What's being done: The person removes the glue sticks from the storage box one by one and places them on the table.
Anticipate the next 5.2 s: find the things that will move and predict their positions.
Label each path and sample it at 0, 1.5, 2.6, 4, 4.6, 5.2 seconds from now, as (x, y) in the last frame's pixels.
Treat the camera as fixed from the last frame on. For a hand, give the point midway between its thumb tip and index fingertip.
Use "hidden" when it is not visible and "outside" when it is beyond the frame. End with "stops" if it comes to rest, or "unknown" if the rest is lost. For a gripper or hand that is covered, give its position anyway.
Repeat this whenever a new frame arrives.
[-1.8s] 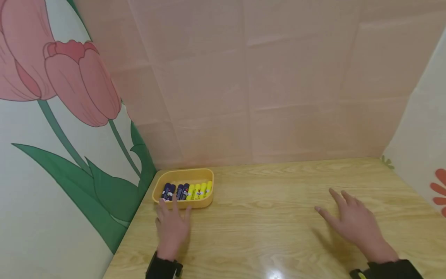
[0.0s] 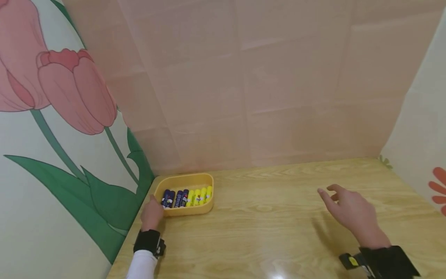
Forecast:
yellow plastic storage box: (184, 195) (204, 199) (221, 202) (239, 205) (253, 210) (261, 212)
yellow glue stick: (209, 194) (230, 199) (247, 205) (265, 208) (280, 214) (289, 216)
yellow glue stick: (203, 196) (223, 202) (240, 206) (258, 209) (272, 214) (280, 217)
left hand: (164, 200) (183, 204) (200, 204) (217, 203) (228, 209) (235, 213)
right hand: (334, 191) (328, 180) (317, 191) (304, 196) (305, 198) (307, 201)

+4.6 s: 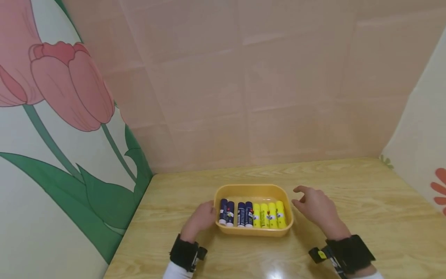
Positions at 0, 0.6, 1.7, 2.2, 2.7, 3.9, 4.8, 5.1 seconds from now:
yellow plastic storage box: (253, 210) (261, 212) (271, 221) stops
yellow glue stick: (281, 214) (290, 216) (302, 229) (302, 234) (302, 234) (299, 234) (294, 218) (293, 215)
yellow glue stick: (272, 215) (281, 217) (293, 227) stops
left hand: (228, 209) (234, 213) (243, 216) stops
right hand: (305, 198) (308, 201) (311, 212) (307, 218) (307, 217) (305, 217) (304, 207) (302, 206)

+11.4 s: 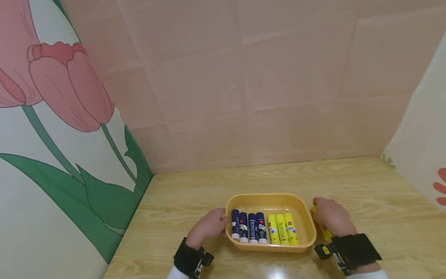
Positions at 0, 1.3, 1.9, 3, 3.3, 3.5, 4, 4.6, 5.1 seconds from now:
yellow glue stick: (321, 222) (322, 222) (323, 223) hidden hidden hidden (337, 222) stops
right hand: (328, 210) (329, 216) (329, 214) (324, 197) (318, 199) (314, 201) (307, 205) (299, 211) (297, 212)

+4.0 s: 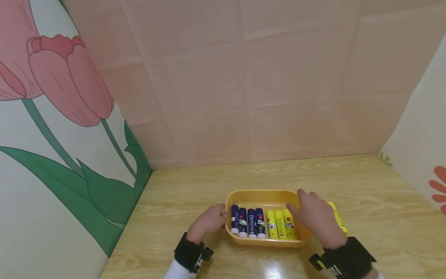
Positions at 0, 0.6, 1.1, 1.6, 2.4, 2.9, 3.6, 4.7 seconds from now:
yellow glue stick: (290, 224) (290, 224) (290, 224) (291, 229) (292, 229) (291, 229) (290, 224) (290, 213)
right hand: (305, 202) (297, 207) (296, 209) (297, 212) (298, 214) (299, 213) (298, 210) (298, 204)

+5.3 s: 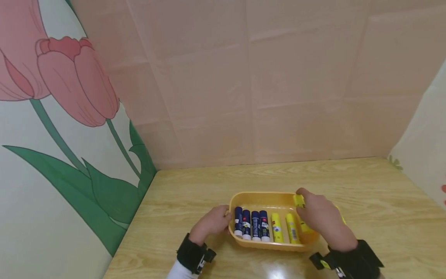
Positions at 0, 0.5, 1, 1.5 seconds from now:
yellow glue stick: (302, 212) (306, 211) (315, 206) (332, 205)
right hand: (309, 201) (312, 200) (323, 194) (340, 192)

